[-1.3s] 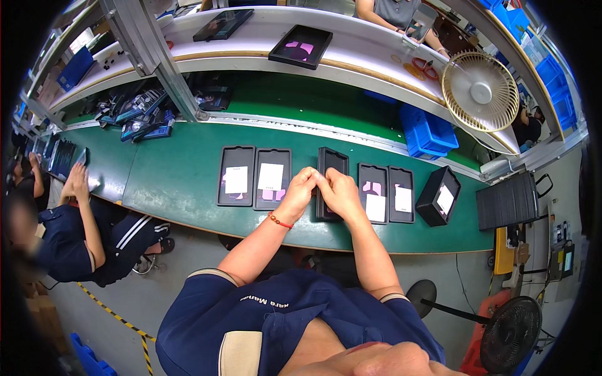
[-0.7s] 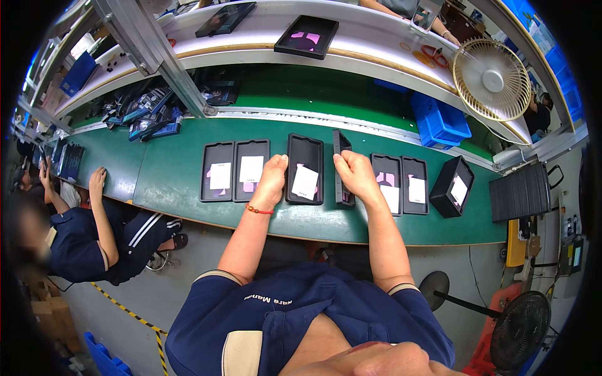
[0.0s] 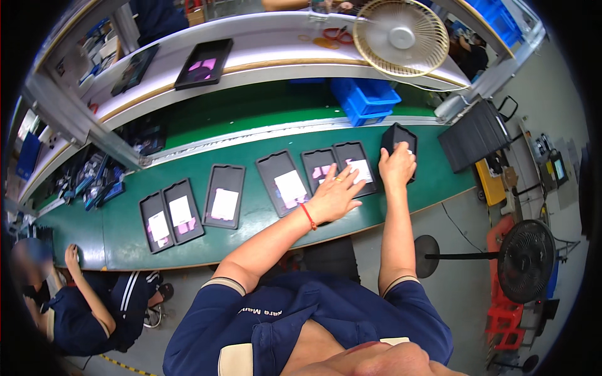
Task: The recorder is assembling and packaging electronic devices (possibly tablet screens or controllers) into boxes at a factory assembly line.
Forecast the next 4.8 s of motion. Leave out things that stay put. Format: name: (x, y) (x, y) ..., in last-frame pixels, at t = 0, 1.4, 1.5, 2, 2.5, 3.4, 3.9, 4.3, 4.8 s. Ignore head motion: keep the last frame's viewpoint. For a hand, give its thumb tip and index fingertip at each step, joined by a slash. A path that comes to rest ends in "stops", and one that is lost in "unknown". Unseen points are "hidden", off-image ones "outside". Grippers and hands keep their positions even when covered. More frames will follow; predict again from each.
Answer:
black tray with white card: (322, 172) (208, 197) stops
black tray with white card: (355, 167) (242, 178) stops
black tray with white card: hidden (415, 146) (404, 151) (367, 169) (338, 170) (313, 169) (302, 172) (301, 171) (284, 173)
black tray with white card: hidden (417, 144) (406, 149) (367, 166) (339, 168) (314, 167) (311, 160) (323, 164) (324, 173)
black tray with white card: hidden (416, 142) (406, 147) (367, 164) (341, 165) (347, 171) stops
black tray with white card: (402, 149) (417, 141) (407, 145) (368, 162) (377, 158) (374, 170) stops
left hand: (355, 204)/(358, 182) (396, 177)/(390, 154) (383, 163)/(381, 156) (358, 161)/(353, 168) (327, 159)/(324, 168) (297, 160)/(303, 169) (285, 162)/(290, 171) (283, 164)/(278, 162) (292, 193)/(279, 174)
right hand: (384, 151)/(398, 148) (407, 159)/(416, 164) (395, 166)/(406, 172) (361, 166)/(369, 175) (370, 159)/(383, 170) (332, 163)/(348, 171) (309, 156)/(316, 167) (321, 155)/(331, 165) (308, 171)/(319, 175)

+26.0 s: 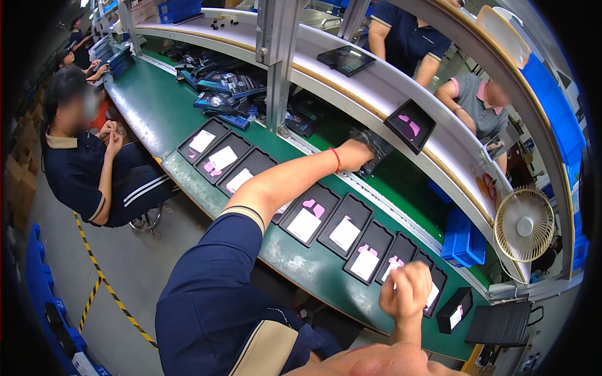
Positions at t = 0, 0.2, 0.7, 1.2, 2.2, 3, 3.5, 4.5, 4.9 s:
screen in shiny anti-static bag: (371, 150) (367, 146) (187, 133) (171, 124) (171, 124) (171, 124) (171, 124) hidden hidden
screen in shiny anti-static bag: hidden hidden (365, 146) (287, 130) (226, 151) stops
screen in shiny anti-static bag: hidden hidden hidden (354, 146) (368, 147) (403, 187) (285, 183) (292, 186) (292, 186)
screen in shiny anti-static bag: hidden hidden hidden hidden hidden (368, 150) (256, 168) stops
screen in shiny anti-static bag: hidden hidden hidden hidden hidden hidden (368, 149) (367, 150) (358, 216)
left hand: (362, 164)/(370, 158) (357, 168)/(366, 166) (205, 146)/(212, 137) (203, 142)/(204, 134) (304, 151)/(306, 145) (352, 165)/(363, 159) (244, 182)/(260, 173) (321, 161)/(326, 153) (367, 180)/(382, 159)
right hand: (394, 273)/(395, 270) (387, 216)/(390, 208) (356, 165)/(363, 144) (293, 155)/(286, 140) (357, 160)/(371, 141) (409, 200)/(412, 196) (282, 205)/(285, 190) (352, 164)/(364, 151) (358, 235)/(360, 219)

